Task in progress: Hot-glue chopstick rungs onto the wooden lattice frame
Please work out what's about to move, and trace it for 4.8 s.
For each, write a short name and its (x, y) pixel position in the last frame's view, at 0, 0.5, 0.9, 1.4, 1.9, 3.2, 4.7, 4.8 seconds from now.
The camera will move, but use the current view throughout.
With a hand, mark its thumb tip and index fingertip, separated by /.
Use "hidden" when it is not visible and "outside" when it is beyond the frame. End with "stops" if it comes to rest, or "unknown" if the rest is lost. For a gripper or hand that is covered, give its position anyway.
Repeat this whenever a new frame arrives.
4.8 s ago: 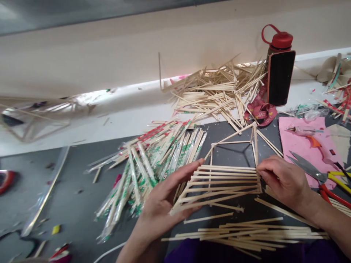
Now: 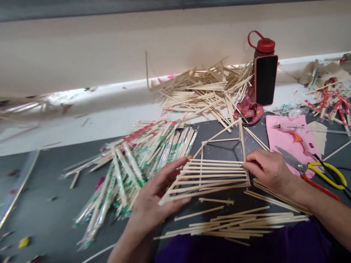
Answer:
wooden chopstick rung: (217, 161) (216, 161) (217, 161) (246, 164) (223, 223) (230, 211) (265, 224) (264, 223)
left hand: (190, 194)/(185, 160) (192, 195)/(188, 161) (192, 193)/(189, 160) (197, 192)/(192, 160) outside/(210, 234) (257, 216)/(251, 212) (276, 236)/(266, 231) (276, 234)/(267, 229)
right hand: (246, 162)/(247, 166) (250, 162)/(242, 159) (251, 163)/(250, 169) (280, 180)/(275, 184) (269, 230)/(266, 236) (265, 210)/(259, 215) (284, 217)/(283, 222) (303, 188)/(300, 189)

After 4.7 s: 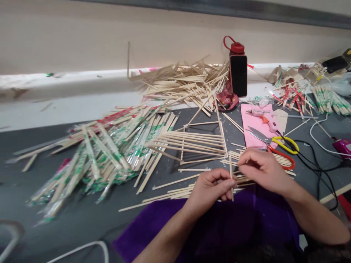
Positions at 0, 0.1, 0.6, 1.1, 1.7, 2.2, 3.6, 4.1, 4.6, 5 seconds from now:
wooden chopstick rung: (231, 178) (231, 177) (233, 178) (232, 178) (233, 179) (232, 177) (207, 178) (201, 183) (197, 179) (189, 179)
pink hot glue gun: (264, 117) (264, 117) (269, 119) (275, 106) (290, 82) (291, 88) (154, 67) (221, 137) (223, 140) (228, 137)
left hand: (238, 182)/(233, 185) (238, 181)/(234, 184) (239, 182)/(235, 182) (239, 181)/(235, 182) (240, 181)/(236, 181) (239, 179)/(236, 180) (213, 183)/(215, 176) (210, 187)/(213, 184) (205, 182)/(206, 177) (195, 179)/(197, 177)
right hand: (243, 165)/(242, 169) (260, 146)/(258, 149) (274, 122)/(276, 122) (285, 118)/(286, 113) (294, 105)/(293, 101) (295, 115)/(292, 109) (179, 126)/(176, 120) (233, 158)/(234, 164) (233, 157)/(235, 166) (240, 152)/(240, 162)

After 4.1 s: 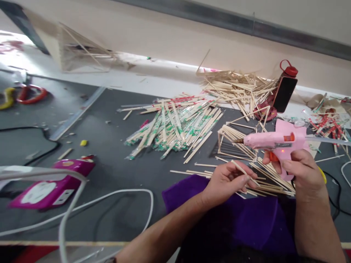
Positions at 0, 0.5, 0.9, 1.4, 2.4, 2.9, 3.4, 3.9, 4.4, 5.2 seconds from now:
wooden chopstick rung: (245, 172) (242, 168) (237, 166) (222, 157) (248, 164) (243, 172) (243, 168) (243, 169) (244, 169) (215, 152)
pink hot glue gun: (280, 144) (276, 146) (280, 145) (274, 147) (301, 137) (291, 154) (287, 157) (285, 157) (285, 156) (293, 161)
left hand: (254, 178)/(252, 177) (251, 173)/(247, 170) (244, 168)/(241, 167) (233, 158)/(226, 161) (249, 172)/(250, 174) (251, 173)/(242, 173) (249, 170)/(243, 170) (250, 170)/(243, 171) (250, 171)/(244, 170) (223, 153)/(215, 153)
right hand: (282, 163)/(278, 168) (279, 162)/(274, 170) (284, 161)/(280, 168) (279, 162)/(271, 168) (305, 150)/(295, 155) (290, 170)/(287, 185) (286, 174)/(277, 178) (283, 174)/(277, 183) (282, 172)/(277, 180) (293, 178)/(285, 188)

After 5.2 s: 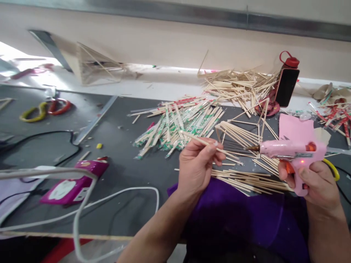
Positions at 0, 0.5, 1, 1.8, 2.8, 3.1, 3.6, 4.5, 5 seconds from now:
wooden chopstick rung: (211, 145) (202, 141) (202, 141) (201, 140) (213, 143) (215, 144) (215, 144) (249, 169) (238, 162)
pink hot glue gun: (295, 153) (279, 158) (278, 157) (278, 154) (307, 129) (304, 126) (301, 126) stops
left hand: (219, 146)/(213, 147) (206, 137)/(203, 141) (206, 137)/(203, 142) (203, 136)/(201, 139) (218, 142)/(210, 142) (220, 144)/(212, 143) (224, 142)/(215, 145) (252, 164)/(244, 166) (245, 162)/(239, 164)
right hand: (297, 171)/(290, 182) (278, 174)/(273, 184) (276, 171)/(278, 186) (275, 170)/(275, 182) (303, 135)/(304, 142) (305, 127)/(306, 134) (306, 128)/(310, 136) (252, 168)/(249, 164) (297, 120)/(297, 126)

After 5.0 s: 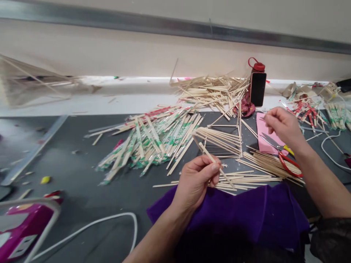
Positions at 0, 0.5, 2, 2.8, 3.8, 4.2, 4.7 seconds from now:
wooden chopstick rung: (216, 165) (219, 162) (232, 155) (220, 124) (214, 130) (214, 131) (213, 133)
left hand: (222, 164)/(218, 167) (224, 162)/(221, 165) (237, 154)/(234, 155) (147, 130)/(161, 132) (197, 136)/(192, 126) stops
right hand: (266, 118)/(266, 123) (275, 105)/(269, 105) (241, 166)/(236, 166) (235, 130)/(233, 135) (228, 136)/(223, 138) (228, 137)/(223, 138) (228, 139)/(220, 142)

